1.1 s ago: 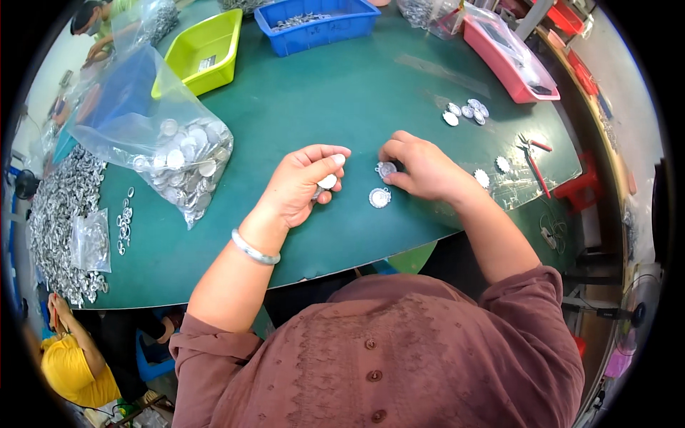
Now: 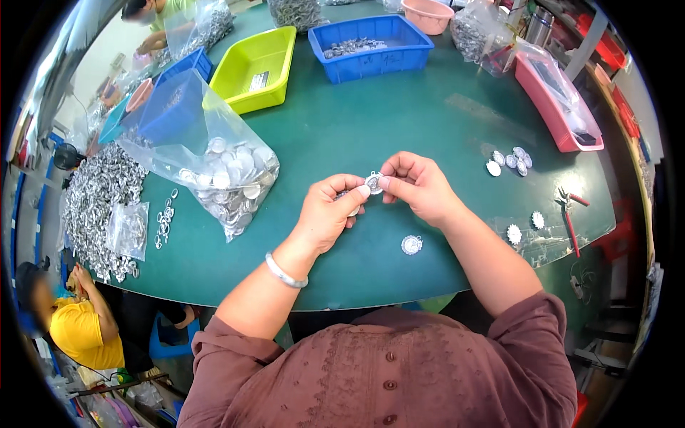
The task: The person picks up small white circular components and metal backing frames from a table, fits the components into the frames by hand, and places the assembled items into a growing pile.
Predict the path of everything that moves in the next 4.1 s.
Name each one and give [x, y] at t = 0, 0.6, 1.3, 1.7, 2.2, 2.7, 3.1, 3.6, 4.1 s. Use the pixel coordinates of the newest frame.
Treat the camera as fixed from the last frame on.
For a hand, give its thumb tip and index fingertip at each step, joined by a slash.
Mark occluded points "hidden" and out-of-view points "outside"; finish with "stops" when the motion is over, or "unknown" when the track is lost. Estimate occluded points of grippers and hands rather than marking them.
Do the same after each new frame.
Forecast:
round silver pendant: [375, 183] [368, 179] [372, 175] [359, 175] [356, 174] [360, 174] [370, 187] [366, 187] [352, 174]
round silver pendant: [411, 245] [411, 245] [411, 245] [411, 245] [406, 243] [396, 219] [395, 184] [386, 181] [374, 182]
left hand: [366, 188]/[368, 187] [357, 183]/[361, 182] [356, 177]/[367, 179] [343, 171]/[365, 175] [329, 159]/[365, 171] [337, 167]/[365, 173] [364, 189]/[374, 191] [363, 189]/[371, 194] [353, 180]/[360, 178]
right hand: [381, 180]/[382, 178] [381, 182]/[374, 176] [380, 183]/[375, 174] [384, 182]/[376, 173] [414, 247]/[410, 228] [401, 220]/[403, 214] [394, 181]/[388, 178] [390, 183]/[378, 169] [386, 174]/[381, 177]

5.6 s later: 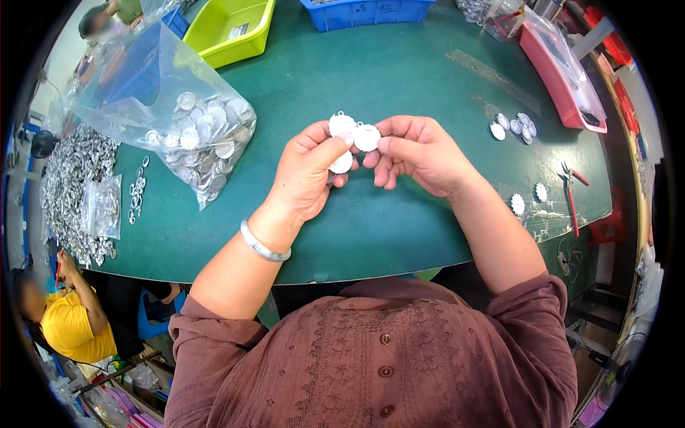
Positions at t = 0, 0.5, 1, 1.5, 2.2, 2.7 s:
stack of white metal discs: [340, 163] [338, 160] [350, 172] [358, 182] [359, 181] [374, 172]
round silver pendant: [341, 126] [341, 125] [359, 138] [371, 146] [377, 151] [387, 145]
round silver pendant: [366, 137] [376, 130] [500, 126] [503, 128] [503, 128] hidden
left hand: [347, 134]/[352, 130] [345, 135]/[351, 131] [360, 149]/[368, 142] [371, 157]/[378, 150] [369, 148]/[379, 156] [377, 138]/[388, 149]
right hand: [382, 142]/[368, 141] [387, 136]/[377, 136] [508, 125]/[508, 127] [410, 143]/[406, 129] [389, 152]/[391, 149] [398, 143]/[401, 141]

